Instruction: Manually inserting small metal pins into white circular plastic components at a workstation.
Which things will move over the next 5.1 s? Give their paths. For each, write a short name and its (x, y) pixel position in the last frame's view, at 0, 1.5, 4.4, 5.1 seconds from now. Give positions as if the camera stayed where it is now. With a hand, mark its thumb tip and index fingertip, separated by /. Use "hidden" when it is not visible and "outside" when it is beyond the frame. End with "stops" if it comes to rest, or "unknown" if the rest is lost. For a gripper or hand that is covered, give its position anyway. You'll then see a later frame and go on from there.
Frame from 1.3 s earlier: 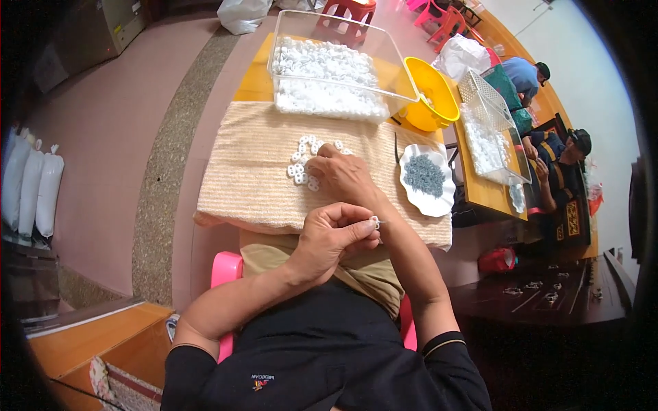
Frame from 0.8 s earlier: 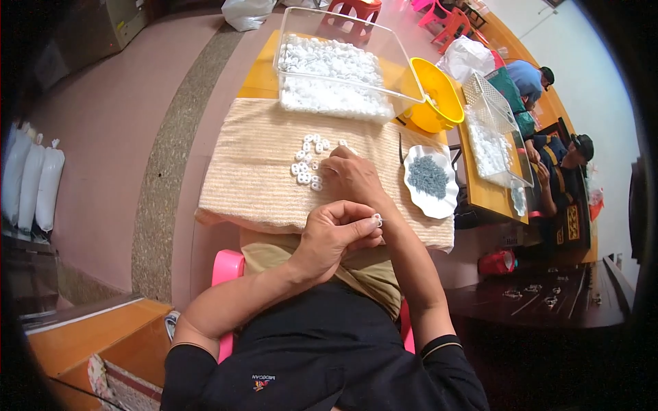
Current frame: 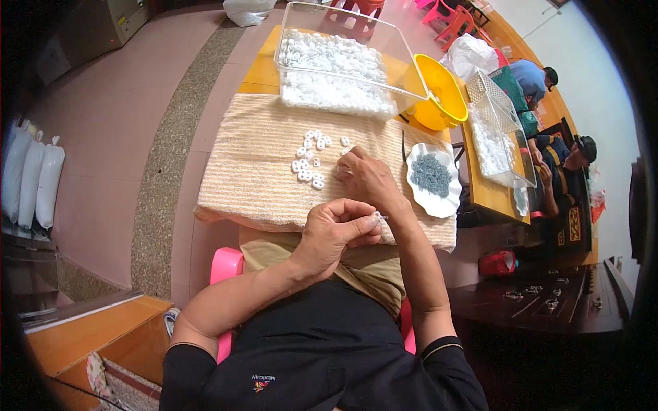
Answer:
small white plastic insert with two rings: (377, 217) (355, 199) (345, 201) (346, 201)
left hand: (371, 218)/(373, 212) (350, 202)/(350, 196) (342, 202)/(339, 197) (341, 203)/(339, 198)
right hand: (343, 173)/(346, 166) (375, 165)/(372, 156) (361, 205)/(355, 191) (361, 204)/(355, 191)

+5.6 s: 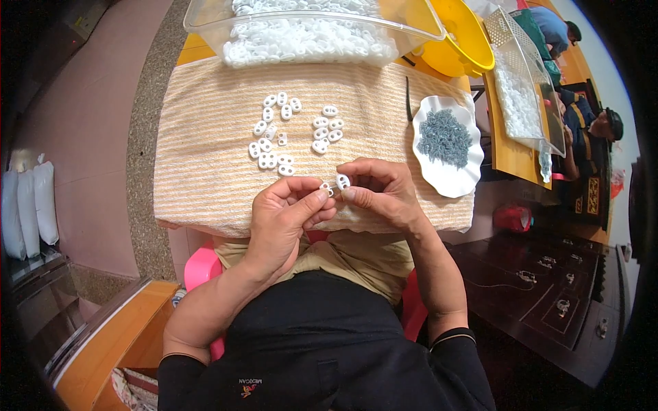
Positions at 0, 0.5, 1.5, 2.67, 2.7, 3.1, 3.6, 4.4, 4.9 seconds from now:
white oval two-hole plastic shell: (343, 182) (340, 184) (337, 188) (338, 207) (337, 205) (342, 216) (349, 207) (352, 216) (351, 203)
left hand: (321, 194)/(318, 184) (320, 194)/(320, 185) (323, 195)/(323, 187) (332, 206)/(326, 197) (331, 205)/(325, 197) (335, 210)/(331, 209) (344, 209)/(348, 194) (351, 215)/(358, 200) (347, 206)/(353, 189)
right hand: (347, 193)/(339, 172) (345, 196)/(337, 174) (343, 197)/(333, 179) (345, 220)/(336, 197) (344, 220)/(335, 197) (345, 224)/(336, 203) unknown

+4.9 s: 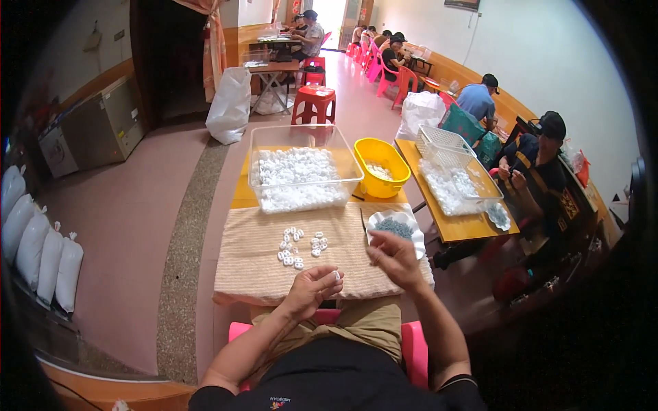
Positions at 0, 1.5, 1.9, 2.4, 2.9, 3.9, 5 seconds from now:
right hand: (371, 249)/(370, 231) (418, 72)/(411, 52) (410, 76)/(405, 56) (349, 205)/(345, 191) (360, 266)/(360, 258) (349, 303)/(350, 296) (349, 300)/(348, 295)

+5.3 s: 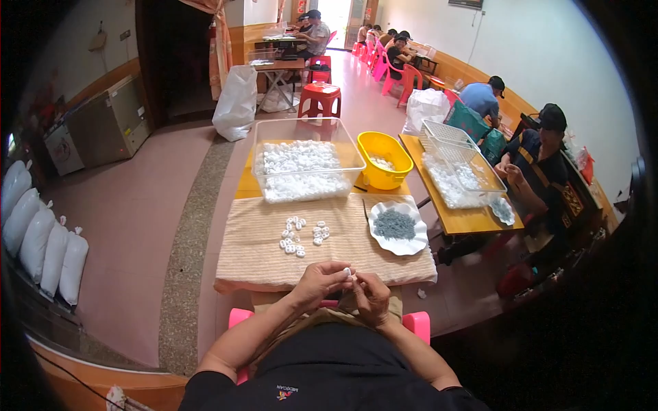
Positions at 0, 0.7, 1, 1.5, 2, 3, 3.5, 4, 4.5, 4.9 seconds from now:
white oval two-hole plastic shell: (347, 272) (353, 280) (354, 280) (355, 281) (355, 283) (354, 285) (354, 284) (355, 283) (346, 292) (345, 296)
left hand: (345, 273)/(350, 267) (350, 280)/(355, 275) (349, 281)/(354, 278) (351, 281)/(355, 276) (350, 283)/(352, 279) (350, 284)/(351, 282) (351, 284)/(352, 282) (350, 282)/(352, 278) (359, 243)/(358, 205) (436, 256)/(443, 195)
right hand: (356, 283)/(358, 274) (358, 285)/(358, 272) (356, 285)/(355, 274) (358, 282)/(353, 275) (357, 283)/(353, 278) (359, 284)/(351, 280) (359, 284)/(352, 280) (359, 283)/(352, 279) (351, 292)/(345, 285) (340, 302)/(339, 289)

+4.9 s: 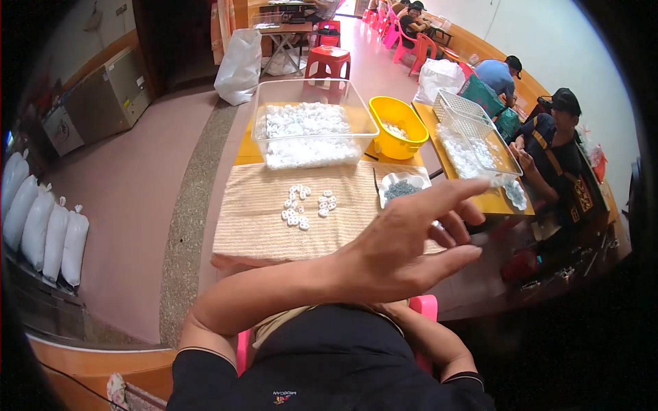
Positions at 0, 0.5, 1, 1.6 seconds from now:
left hand: (465, 249)/(480, 178) (461, 352)/(473, 338) outside outside

